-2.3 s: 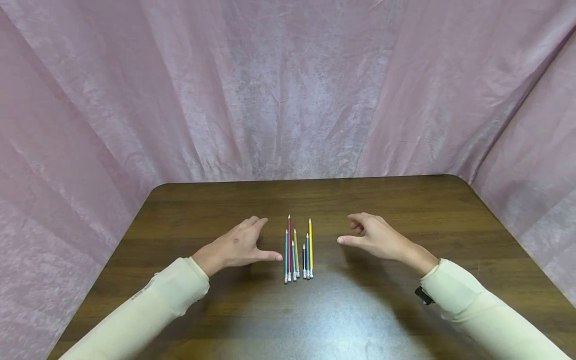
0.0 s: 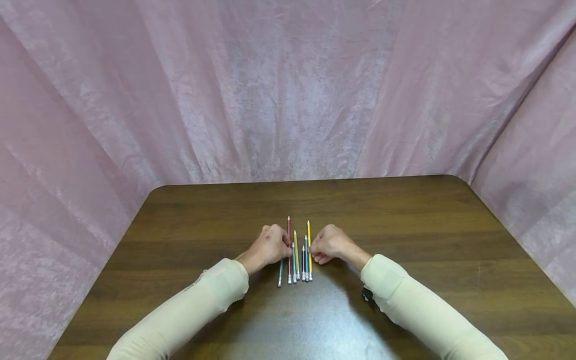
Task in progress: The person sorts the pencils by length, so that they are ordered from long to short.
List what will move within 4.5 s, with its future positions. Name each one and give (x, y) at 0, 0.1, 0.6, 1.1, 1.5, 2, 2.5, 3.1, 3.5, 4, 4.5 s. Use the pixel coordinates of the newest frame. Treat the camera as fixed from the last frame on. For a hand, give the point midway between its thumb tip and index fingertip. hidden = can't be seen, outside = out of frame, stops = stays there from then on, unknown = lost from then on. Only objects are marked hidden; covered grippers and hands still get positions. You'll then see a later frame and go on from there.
long red pencil: (289, 249) (289, 249) (289, 248) (290, 248) (284, 244) (271, 234) (265, 227) (260, 222) (253, 220) (241, 216) (232, 214)
long bright yellow pencil: (310, 249) (310, 249) (310, 248) (312, 248) (314, 244) (312, 238) (312, 233) (307, 226) (299, 224) (292, 224) (288, 225)
left hand: (287, 250) (287, 251) (286, 251) (289, 251) (282, 246) (268, 235) (263, 227) (258, 222) (250, 219) (240, 216) (230, 214)
right hand: (307, 251) (307, 252) (308, 252) (309, 251) (311, 248) (310, 242) (308, 236) (305, 230) (296, 227) (288, 228) (284, 229)

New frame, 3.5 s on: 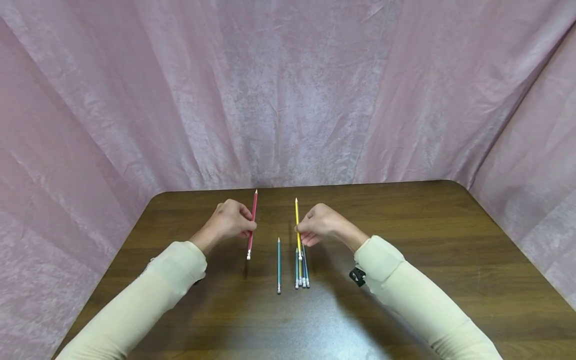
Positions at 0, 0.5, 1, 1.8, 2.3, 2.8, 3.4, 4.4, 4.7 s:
long red pencil: (253, 225) (241, 221) (232, 219) (225, 222) (226, 224) stops
long bright yellow pencil: (298, 229) (291, 229) (287, 230) (283, 229) (281, 230) (281, 231) (278, 231) (269, 228) (265, 227)
left hand: (250, 224) (240, 221) (230, 219) (224, 222) (225, 224) stops
right hand: (295, 232) (287, 233) (284, 234) (280, 234) (278, 234) (278, 235) (276, 234) (266, 231) (262, 230)

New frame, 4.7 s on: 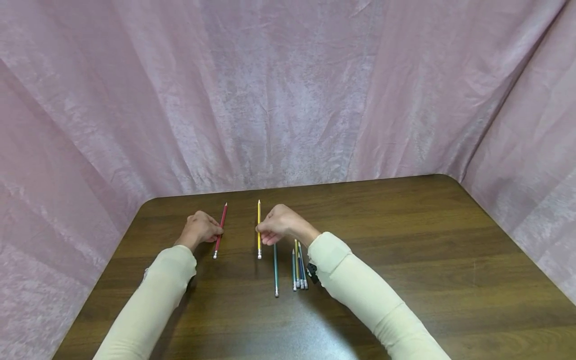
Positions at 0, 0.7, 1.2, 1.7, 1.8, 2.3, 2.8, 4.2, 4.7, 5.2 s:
long bright yellow pencil: (259, 229) (248, 228) (241, 231) (239, 232) (239, 232) (237, 233) (234, 234) stops
right hand: (256, 232) (246, 230) (239, 234) (237, 235) (237, 235) (235, 235) (231, 235) stops

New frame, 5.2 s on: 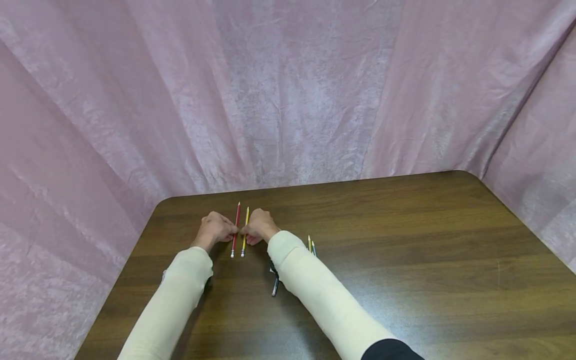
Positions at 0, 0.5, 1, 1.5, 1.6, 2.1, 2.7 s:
right hand: (243, 233) (243, 233) (243, 233) (246, 229) (247, 228) (253, 223) (273, 221)

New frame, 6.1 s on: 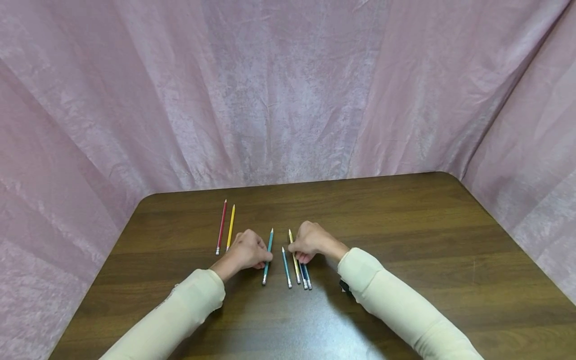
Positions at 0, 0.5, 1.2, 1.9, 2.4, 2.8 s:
long teal pencil: (268, 256) (266, 247) (261, 235) (259, 233) (253, 234) (247, 231)
shorter pale yellow pencil: (294, 255) (294, 246) (297, 236) (290, 234) stops
left hand: (266, 257) (263, 249) (259, 237) (257, 235) (252, 235) (247, 232)
right hand: (292, 252) (291, 243) (294, 233) (287, 232) stops

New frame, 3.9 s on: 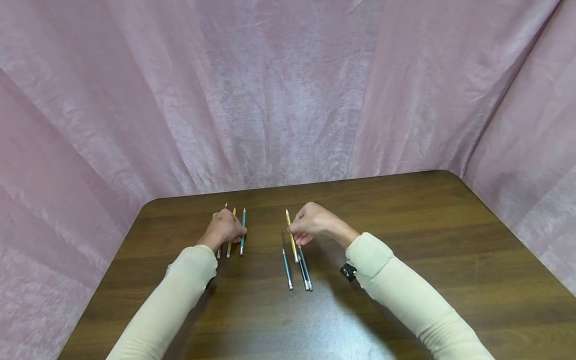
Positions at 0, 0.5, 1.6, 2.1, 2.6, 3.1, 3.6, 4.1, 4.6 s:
shorter pale yellow pencil: (292, 235) (291, 236) (287, 238) (284, 237) (281, 236) (274, 232) (267, 230) (263, 229) (258, 232)
right hand: (288, 233) (288, 234) (283, 236) (280, 235) (278, 234) (271, 230) (264, 227) (261, 227) (255, 229)

